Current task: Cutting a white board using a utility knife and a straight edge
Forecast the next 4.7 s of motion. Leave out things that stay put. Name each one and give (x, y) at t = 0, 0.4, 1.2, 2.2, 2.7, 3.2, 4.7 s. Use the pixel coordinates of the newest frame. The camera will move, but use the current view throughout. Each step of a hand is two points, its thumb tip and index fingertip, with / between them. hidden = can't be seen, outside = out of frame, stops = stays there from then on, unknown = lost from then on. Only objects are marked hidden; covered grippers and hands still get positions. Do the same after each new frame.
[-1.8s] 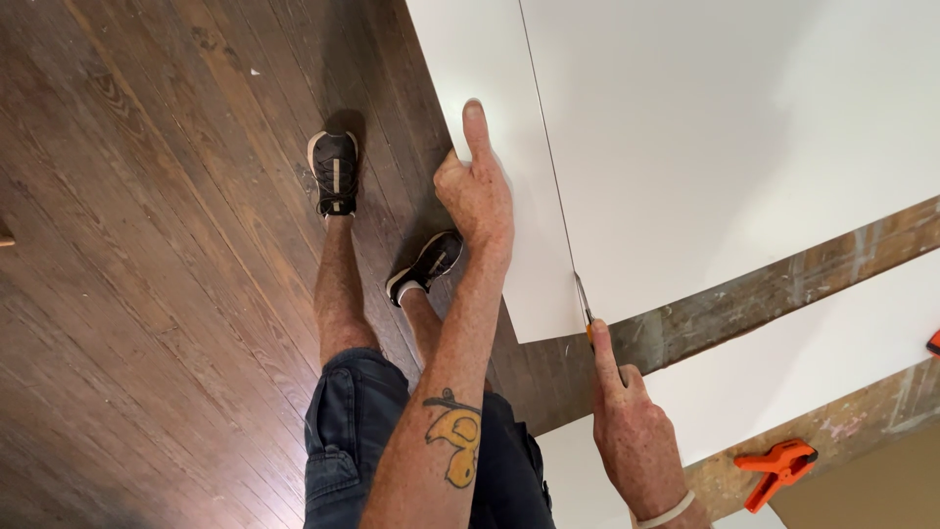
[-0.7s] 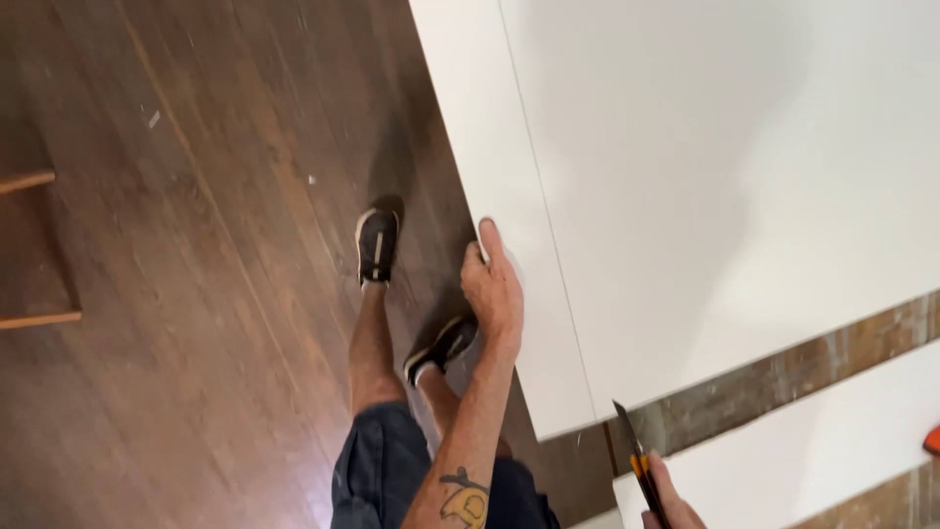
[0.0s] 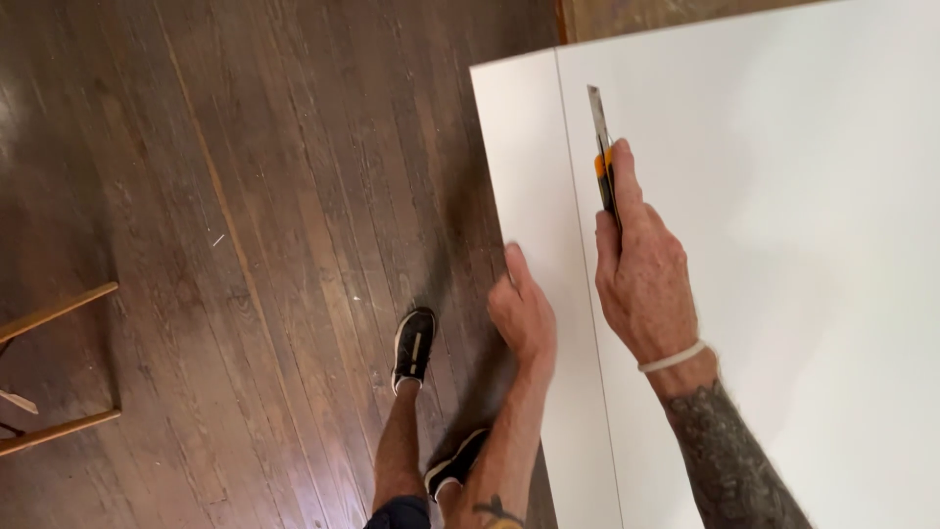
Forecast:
orange and black utility knife: (604, 165) (571, 87) (563, 87) (568, 167) (575, 228) (580, 295) (602, 449)
narrow white board strip: (551, 279) (553, 266) (552, 259) (550, 258) (546, 261) (537, 266) (549, 329)
left hand: (511, 253)/(538, 284) (519, 256)/(547, 287) (516, 250)/(522, 292) (513, 245)/(520, 289) (507, 244)/(521, 288) (499, 240)/(512, 288) (492, 241)/(524, 277)
right hand: (609, 224)/(621, 151) (578, 144)/(584, 74) (569, 146)/(575, 74) (571, 221)/(579, 157) (577, 281)/(585, 220) (582, 346)/(589, 289) (605, 503)/(612, 448)

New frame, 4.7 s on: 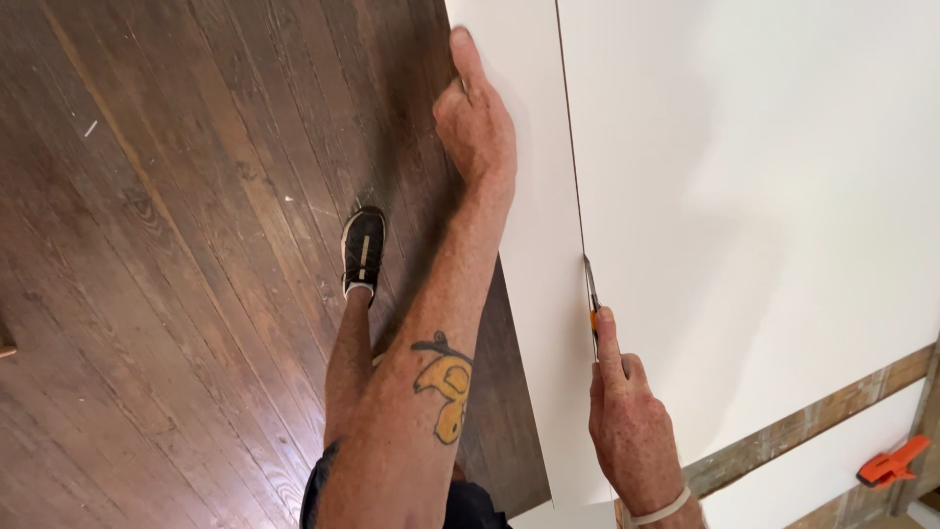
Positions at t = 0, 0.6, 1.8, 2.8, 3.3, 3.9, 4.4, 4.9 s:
orange and black utility knife: (595, 317) (601, 375) (614, 478) outside outside outside (729, 221) outside
narrow white board strip: (536, 169) (538, 195) (524, 223) hidden hidden (504, 226) (530, 135) (523, 70)
left hand: (457, 36)/(500, 103) (457, 50)/(491, 103) (414, 113)/(424, 124) unknown
right hand: (599, 374)/(606, 314) (605, 433)/(613, 375) outside/(620, 483) outside outside outside (701, 296)/(753, 225) outside

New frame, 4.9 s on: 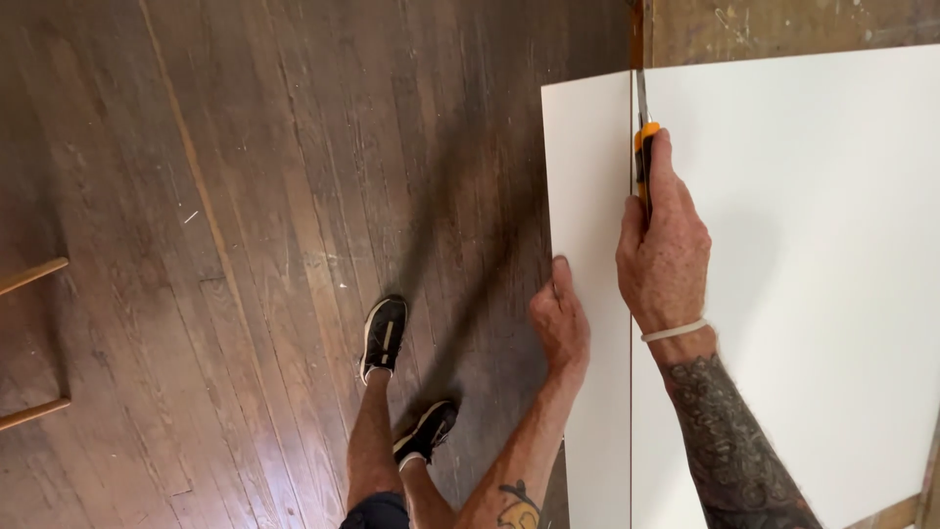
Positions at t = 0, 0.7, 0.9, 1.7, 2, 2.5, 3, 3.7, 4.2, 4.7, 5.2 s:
orange and black utility knife: (645, 141) (639, 127) (639, 125) (630, 203) (628, 271) (628, 368) (628, 451) outside outside outside outside
narrow white board strip: (596, 294) (598, 289) (598, 290) (591, 286) (589, 289) (592, 316) (595, 347) (594, 366) (577, 365) (575, 359) (604, 341)
left hand: (560, 264)/(581, 305) (564, 264)/(585, 303) (563, 262)/(584, 301) (558, 259)/(579, 298) (553, 257)/(579, 292) (550, 262)/(574, 284) (551, 265)/(564, 306) (553, 273)/(573, 296) (547, 269)/(544, 276) (551, 273)/(542, 268) (571, 264)/(583, 280)
right hand: (636, 204)/(662, 137) (632, 191)/(656, 124) (631, 191)/(654, 123) (626, 262)/(642, 198) (623, 324)/(639, 269) (621, 418)/(636, 370) (621, 501)/(637, 459) outside outside outside outside

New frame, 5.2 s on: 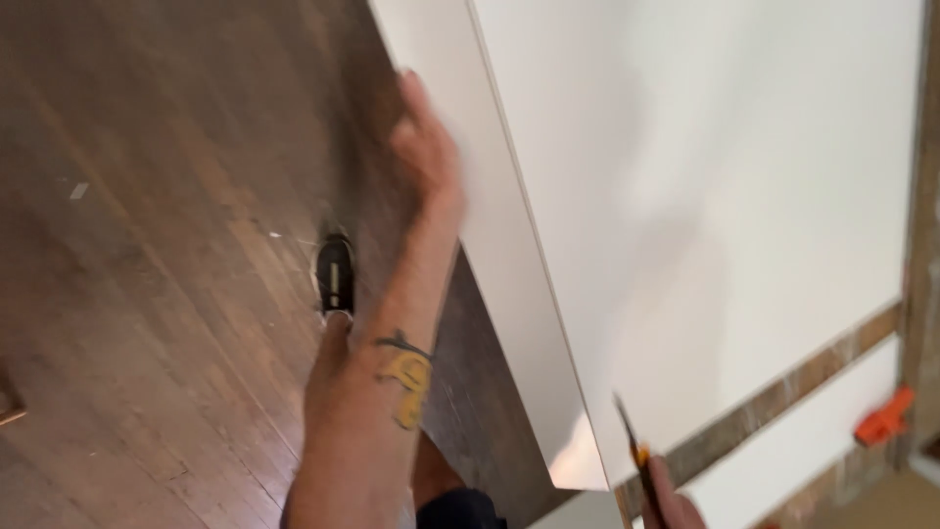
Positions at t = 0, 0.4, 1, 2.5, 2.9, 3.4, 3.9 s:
orange and black utility knife: (640, 456) outside outside outside (439, 23) (481, 130) (493, 165)
narrow white board strip: (488, 176) (459, 118) (447, 101) (447, 100) (454, 109) (443, 103) (447, 118)
left hand: (407, 77)/(452, 112) (400, 90)/(441, 135) (403, 76)/(420, 136) (401, 78)/(431, 134) (404, 80)/(449, 118) (394, 76)/(420, 132) (397, 92)/(428, 143)
right hand: (651, 495)/(659, 435) (455, 1)/outside outside outside (458, 98)/outside (489, 202)/(493, 122) (506, 237)/(502, 161)

